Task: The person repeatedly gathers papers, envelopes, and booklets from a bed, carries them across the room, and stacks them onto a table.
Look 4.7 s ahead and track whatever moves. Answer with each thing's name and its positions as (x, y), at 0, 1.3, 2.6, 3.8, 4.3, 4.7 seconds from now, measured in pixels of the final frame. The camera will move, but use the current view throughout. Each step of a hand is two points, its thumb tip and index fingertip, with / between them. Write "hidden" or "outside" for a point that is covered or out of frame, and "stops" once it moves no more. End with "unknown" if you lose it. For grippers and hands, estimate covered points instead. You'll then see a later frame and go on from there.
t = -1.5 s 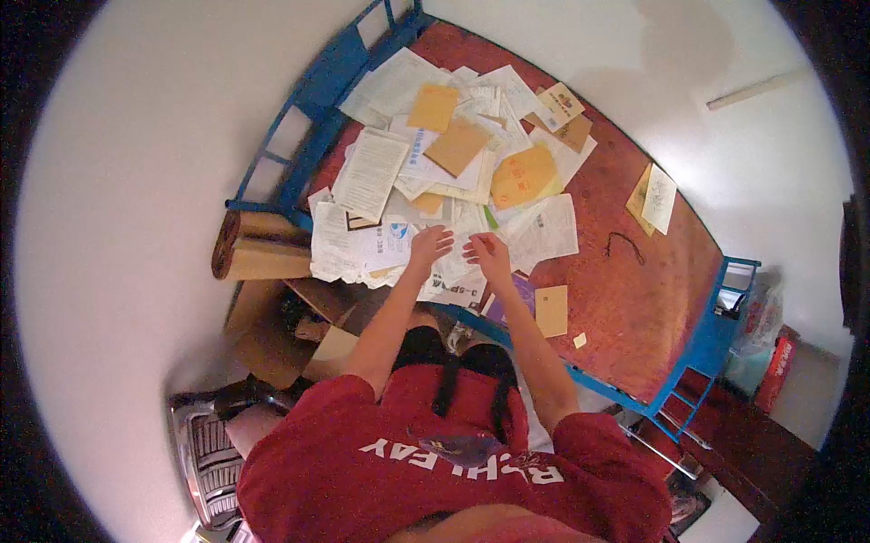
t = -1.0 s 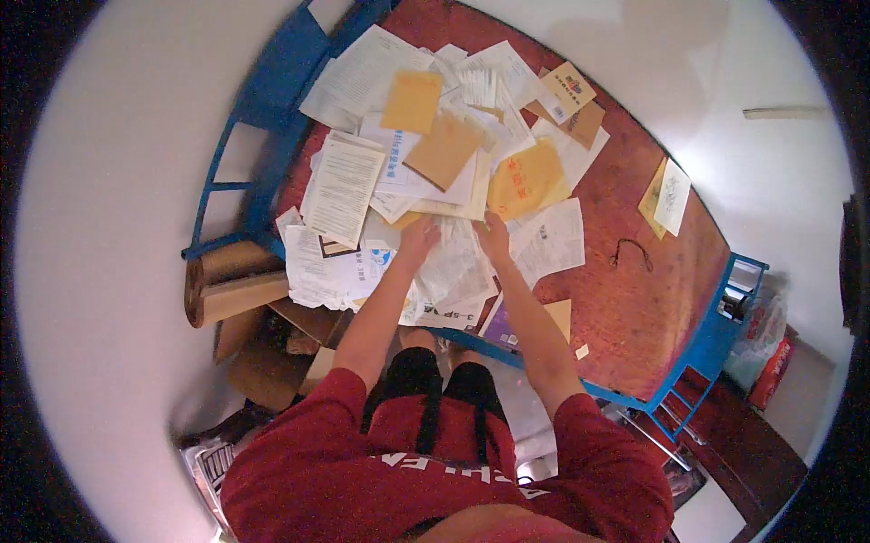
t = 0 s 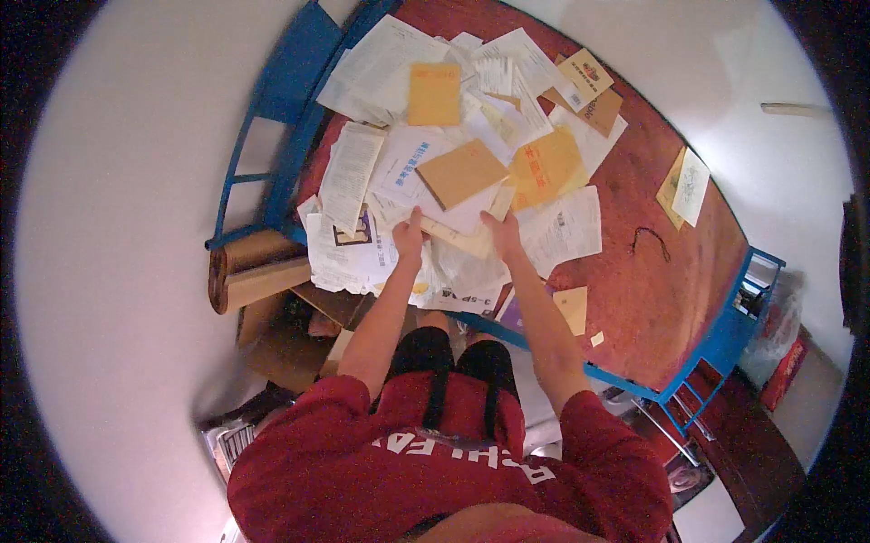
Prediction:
stack of printed papers with brown notebook: (446, 181) (450, 202) (432, 221) (381, 269) (400, 252) (387, 268)
left hand: (419, 210)/(423, 221) (412, 264)/(424, 280) (433, 243)/(431, 241) (376, 292)/(377, 287) (389, 282)/(388, 280) (370, 299)/(370, 294)
right hand: (484, 215)/(488, 207) (470, 244)/(476, 246) (467, 239)/(466, 230) (513, 249)/(516, 239) (449, 269)/(455, 259) (450, 218)/(467, 207)

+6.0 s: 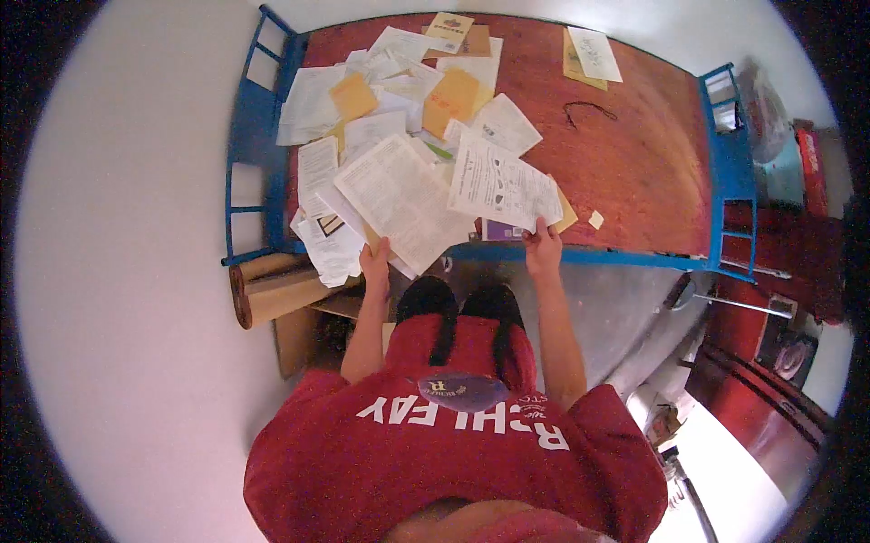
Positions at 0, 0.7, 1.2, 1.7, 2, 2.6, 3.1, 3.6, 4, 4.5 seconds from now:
stack of printed papers with brown notebook: (401, 204) (528, 198) (532, 177) (548, 171) (570, 213) (636, 352) (630, 423) (639, 453) (652, 468) (665, 476)
left hand: (384, 240)/(383, 237) (483, 231)/(485, 223) (495, 202)/(504, 188) (506, 208)/(512, 198) (526, 224)/(524, 221) (610, 334)/(616, 328) (631, 404)/(631, 402) (660, 432)/(647, 426) (675, 456)/(665, 451) (679, 461)/(678, 456)
right hand: (542, 219)/(540, 213) (528, 275)/(525, 269) (581, 268)/(595, 268) (567, 227)/(582, 220) (633, 309)/(633, 309) (631, 393)/(630, 390) (612, 447)/(611, 447) (625, 467)/(624, 466) (636, 474)/(634, 477) (651, 487)/(648, 488)

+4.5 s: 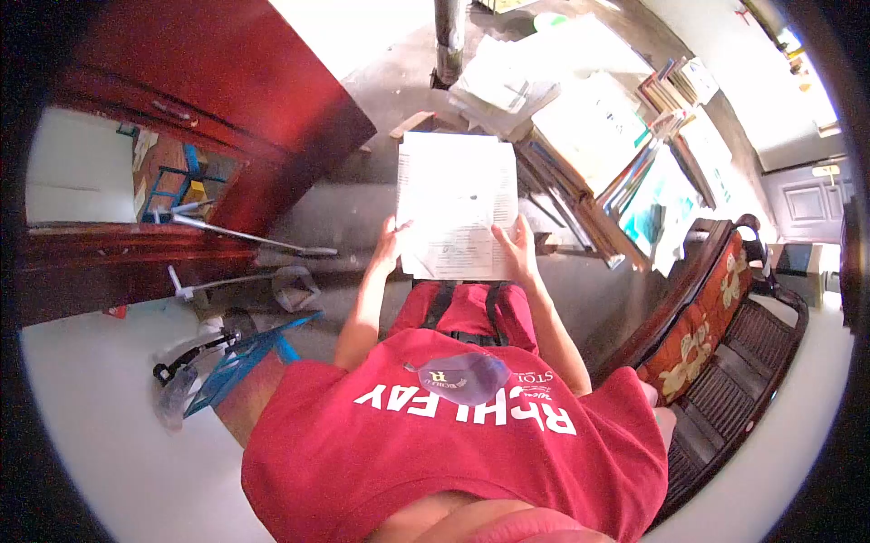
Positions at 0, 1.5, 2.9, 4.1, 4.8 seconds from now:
stack of printed papers with brown notebook: (457, 205) (521, 51) hidden hidden hidden
left hand: (413, 222)/(413, 217) (512, 65)/(515, 59) (529, 511)/(524, 508) outside outside
right hand: (494, 230)/(502, 216) (511, 113)/(505, 111) outside outside/(428, 540) (427, 532)/(428, 526)

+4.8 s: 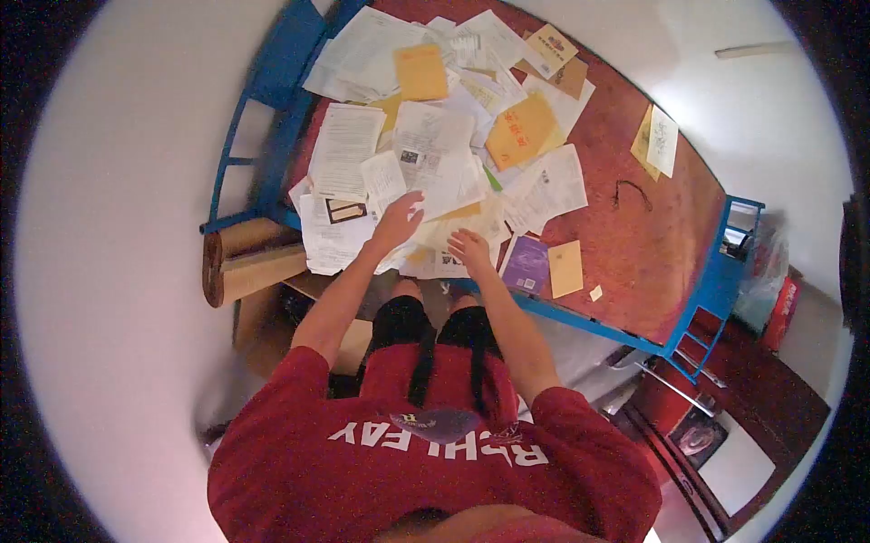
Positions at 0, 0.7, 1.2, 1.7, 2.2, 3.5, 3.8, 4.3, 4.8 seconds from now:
stack of white text sheets: (435, 152) (432, 153) (418, 207) (401, 202) (404, 200) (410, 216) (410, 216) (493, 279) (528, 412)
left hand: (418, 211)/(419, 201) (430, 216)/(427, 187) (410, 228)/(405, 229) (379, 207)/(375, 208) (384, 210)/(368, 203) (419, 240)/(411, 237) (403, 238)/(392, 229) (476, 295)/(477, 271) (526, 433)/(531, 418)
right hand: (460, 233)/(458, 230) (446, 204)/(448, 197) (457, 226)/(458, 225) (459, 218)/(458, 223) (434, 228)/(437, 226) (458, 215)/(464, 204) (480, 246)/(489, 234) (557, 339)/(534, 317) (526, 456)/(531, 444)

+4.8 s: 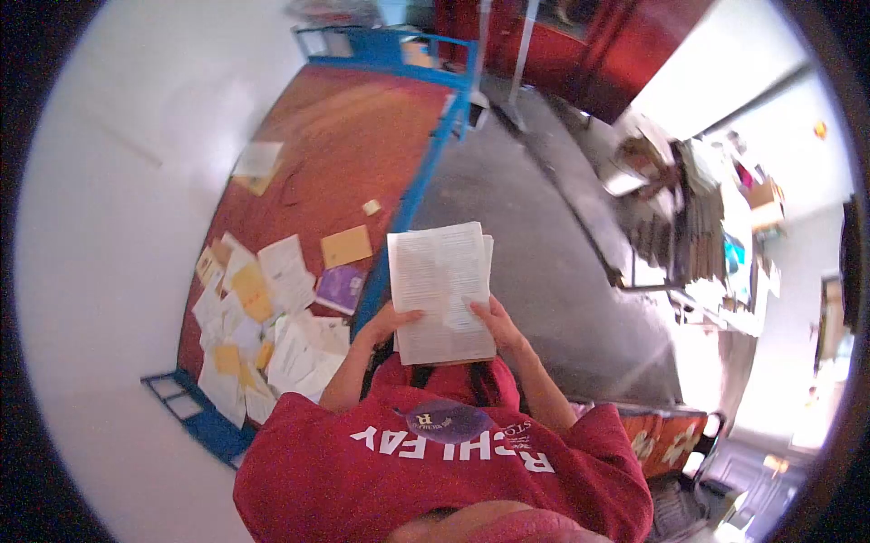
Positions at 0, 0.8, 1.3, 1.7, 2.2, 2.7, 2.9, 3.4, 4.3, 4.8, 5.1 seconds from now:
stack of white text sheets: (442, 293) (588, 216) (638, 196) (674, 171) (696, 165) (703, 172) (703, 172) (703, 172) hidden hidden hidden
left hand: (423, 315)/(423, 301) (589, 188)/(581, 193) (633, 170)/(624, 174) (681, 146)/(671, 147) (698, 140)/(691, 137) (700, 151)/(705, 151) (700, 167)/(701, 170) (658, 204)/(657, 201) (568, 324)/(570, 325) (501, 366)/(504, 366) (411, 393)/(418, 388)
right hand: (473, 304)/(469, 293) (615, 223)/(616, 217) (666, 195)/(667, 197) (693, 187)/(694, 189) (706, 170)/(711, 171) (697, 169)/(697, 175) (696, 183)/(694, 186) (658, 228)/(656, 229) (528, 261)/(523, 263) (446, 284)/(447, 281) (388, 314)/(392, 311)

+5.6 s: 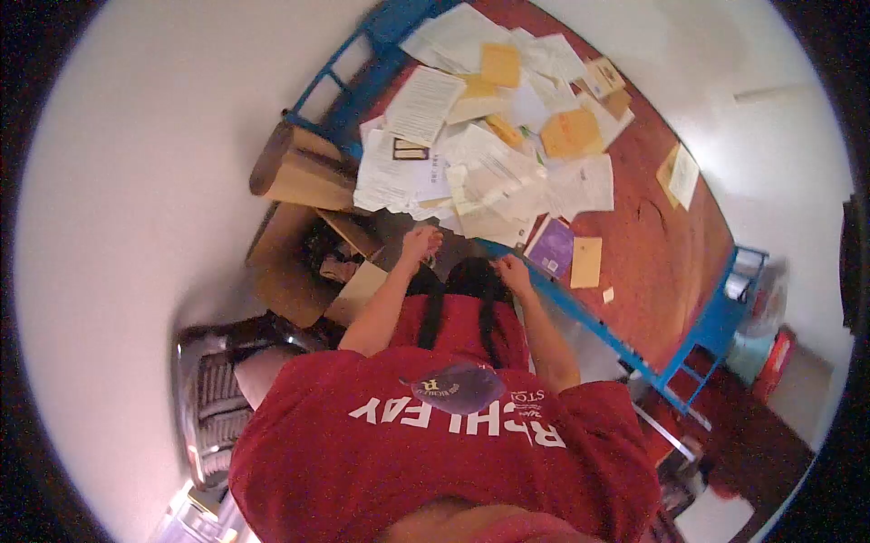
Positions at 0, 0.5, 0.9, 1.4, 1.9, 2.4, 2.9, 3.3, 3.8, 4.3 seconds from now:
bundle of creased cream papers: (495, 183) (495, 183) (485, 181) (491, 186) (507, 188) (527, 223) (543, 388) (508, 473) (515, 500) (524, 524)
left hand: (433, 224)/(437, 227) (450, 199)/(443, 198) (461, 208)/(447, 208) (476, 205)/(469, 207) (492, 193)/(482, 193) (503, 215)/(503, 208) (541, 376)/(544, 370) (511, 467)/(515, 455) (525, 497)/(527, 492) (538, 525)/(539, 518)
right hand: (500, 258)/(501, 259) (519, 196)/(522, 194) (519, 173)/(525, 156) (522, 197)/(527, 188) (529, 209)/(529, 202) (524, 259)/(531, 254) (520, 410)/(519, 401) (483, 480)/(485, 476) (496, 504)/(495, 501) (507, 524)/(505, 524)

